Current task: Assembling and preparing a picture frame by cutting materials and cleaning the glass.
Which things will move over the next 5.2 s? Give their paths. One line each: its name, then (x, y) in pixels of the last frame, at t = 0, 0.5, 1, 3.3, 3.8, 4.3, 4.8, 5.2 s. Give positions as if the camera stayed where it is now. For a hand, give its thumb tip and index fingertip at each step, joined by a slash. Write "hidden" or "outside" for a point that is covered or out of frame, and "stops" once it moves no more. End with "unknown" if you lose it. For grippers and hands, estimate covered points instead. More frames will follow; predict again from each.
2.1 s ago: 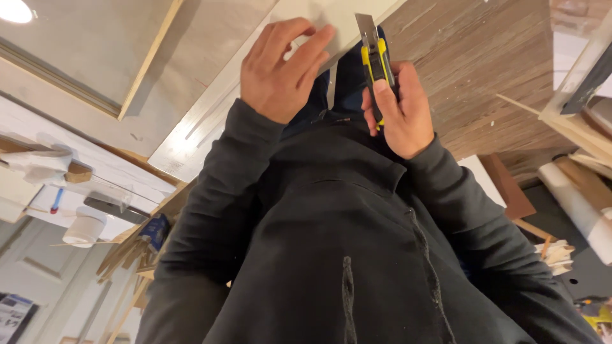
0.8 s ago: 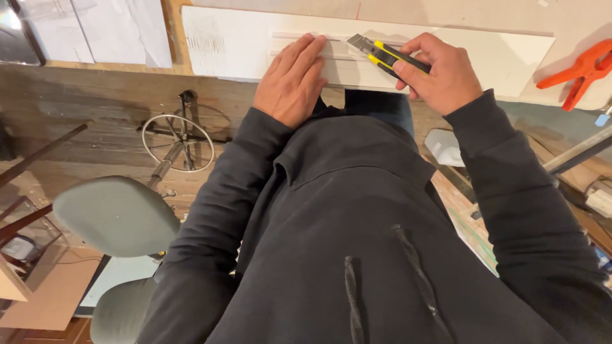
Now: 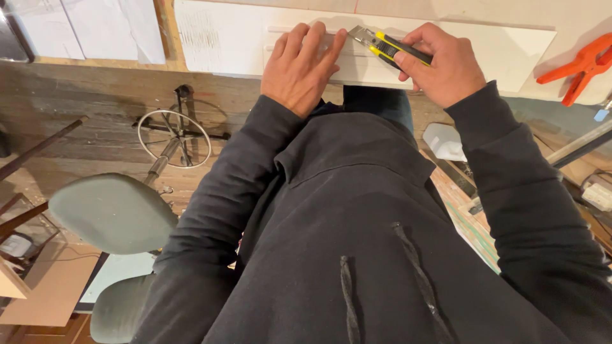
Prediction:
yellow and black utility knife: (393, 51) (399, 51) (543, 13) hidden hidden hidden hidden (572, 12)
thin white spacer strip: (346, 33) (349, 37) (355, 37) outside outside outside outside outside
left hand: (332, 66)/(343, 29) (330, 66)/(340, 31) (331, 67)/(342, 31) outside outside outside outside outside
right hand: (399, 58)/(406, 48) (408, 56)/(415, 48) (449, 35)/(456, 23) unknown

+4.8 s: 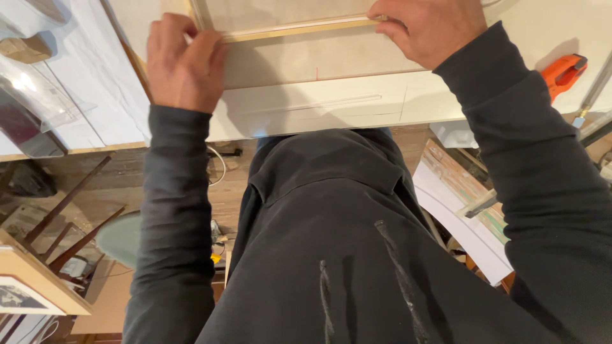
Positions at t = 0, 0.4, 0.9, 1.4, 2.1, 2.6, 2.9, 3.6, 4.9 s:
thin white spacer strip: (296, 28) (323, 19) (297, 24) (296, 26) (315, 22) (319, 22) (268, 31) (285, 33) (307, 25)
left hand: (214, 49)/(214, 43) (306, 32)/(302, 23) (278, 38)/(269, 34) (235, 45)/(225, 45) (298, 34)/(292, 34) (306, 34)/(301, 30) (349, 43)/(352, 22) (366, 35)/(380, 13) (232, 41)/(228, 41)
right hand: (379, 26)/(382, 16) (359, 25)/(365, 21) (378, 28)/(391, 24) (400, 29)/(403, 24) (393, 26)/(392, 23) (385, 25)/(386, 24) (390, 31)/outside (390, 28)/(394, 14) (391, 27)/(392, 7)

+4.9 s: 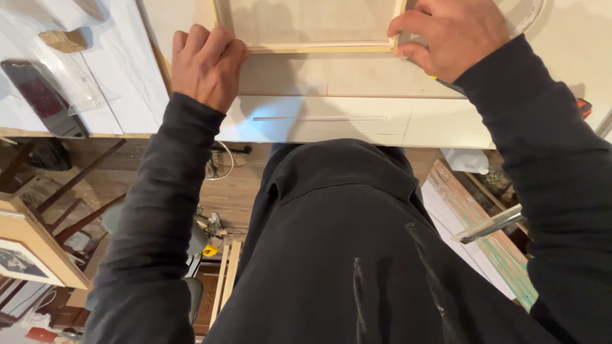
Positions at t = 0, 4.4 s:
light wooden picture frame with glass: (308, 17) outside
left hand: (242, 53)/(238, 53) (344, 60)/(346, 50)

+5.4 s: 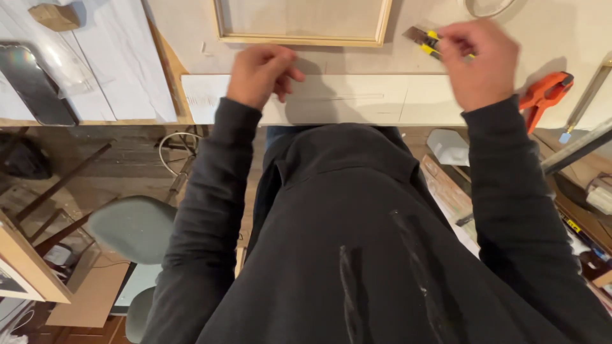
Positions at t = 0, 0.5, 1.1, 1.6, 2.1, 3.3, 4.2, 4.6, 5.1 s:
yellow and black utility knife: (440, 46) (428, 57) (485, 146) (450, 163) (452, 160) (462, 157) (382, 164) (350, 165) (359, 143)
thin white spacer strip: (320, 98) (320, 98) (350, 95) (444, 108) (426, 95) (410, 82) (321, 89) stops
left hand: (284, 55)/(292, 59) (202, 90)/(203, 88) (333, 95)/(337, 93) (429, 118)/(453, 112) (427, 114)/(450, 111) (419, 120)/(455, 119) (343, 127)/(344, 114) (330, 140)/(324, 139) (285, 127)/(282, 125)
right hand: (449, 45)/(446, 38) (436, 68)/(450, 57) (464, 123)/(457, 125) (436, 144)/(414, 139) (437, 139)/(417, 137) (435, 142)/(425, 143) (378, 152)/(365, 151) (352, 153)/(351, 150) (359, 136)/(367, 125)

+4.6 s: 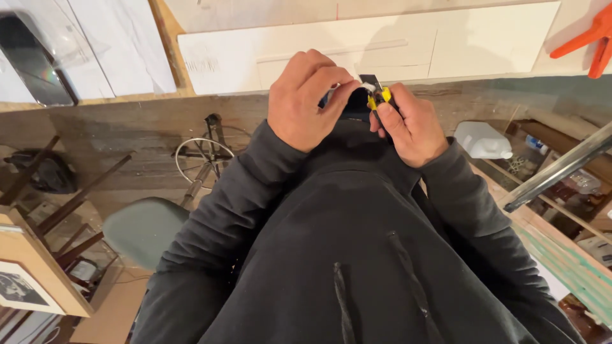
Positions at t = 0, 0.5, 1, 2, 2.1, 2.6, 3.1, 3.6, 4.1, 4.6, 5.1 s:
yellow and black utility knife: (382, 103) (392, 82) (363, 39) (356, 34) (356, 34) (355, 33) (359, 23) (355, 38) (362, 39) outside (512, 11)
thin white spacer strip: (333, 51) (333, 51) (318, 45) (316, 46) (315, 46) (318, 46) (322, 44) (321, 44) (315, 47) (334, 51) (348, 49)
left hand: (353, 81)/(346, 76) (298, 82)/(294, 76) (300, 86)/(297, 63) (303, 78)/(299, 51) (303, 78)/(299, 51) (300, 76)/(302, 46) (301, 73)/(306, 40) (302, 75)/(306, 39) (284, 70)/(287, 42) (290, 70)/(297, 51) (292, 51)/(292, 46)
right hand: (380, 104)/(377, 106) (386, 90)/(394, 78) (358, 43)/(373, 38) (350, 37)/(371, 31) (350, 37)/(372, 32) (349, 37)/(371, 32) (353, 33)/(372, 23) (352, 43)/(375, 40) (358, 41)/(378, 36) (499, 4)/outside (412, 41)/(417, 36)

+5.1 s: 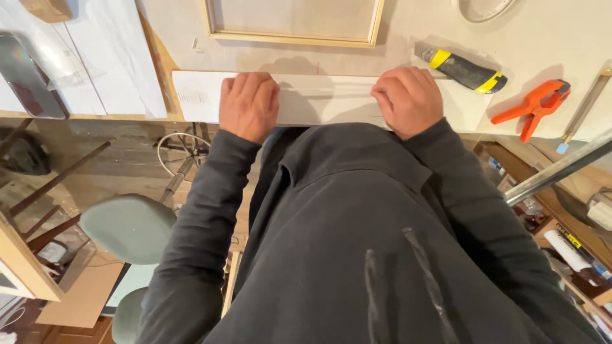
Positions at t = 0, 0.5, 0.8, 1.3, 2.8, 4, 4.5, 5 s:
thin white spacer strip: (325, 89) (296, 54) (309, 35) (282, 26) (274, 28) (273, 30) (272, 31) (273, 36)
left hand: (275, 91)/(275, 89) (213, 52)/(210, 50) (136, 47)/(130, 47) (182, 50)/(166, 20) (240, 36)/(236, 22) (258, 41)/(255, 31) (262, 40)/(260, 31) (257, 44)/(256, 36)
right hand: (377, 92)/(381, 90) (387, 58)/(384, 57) (405, 55)/(394, 48) (370, 21)/(363, 19) (345, 34)/(340, 32) (347, 46)/(345, 38) (336, 45)/(338, 45) (341, 53)/(340, 50)

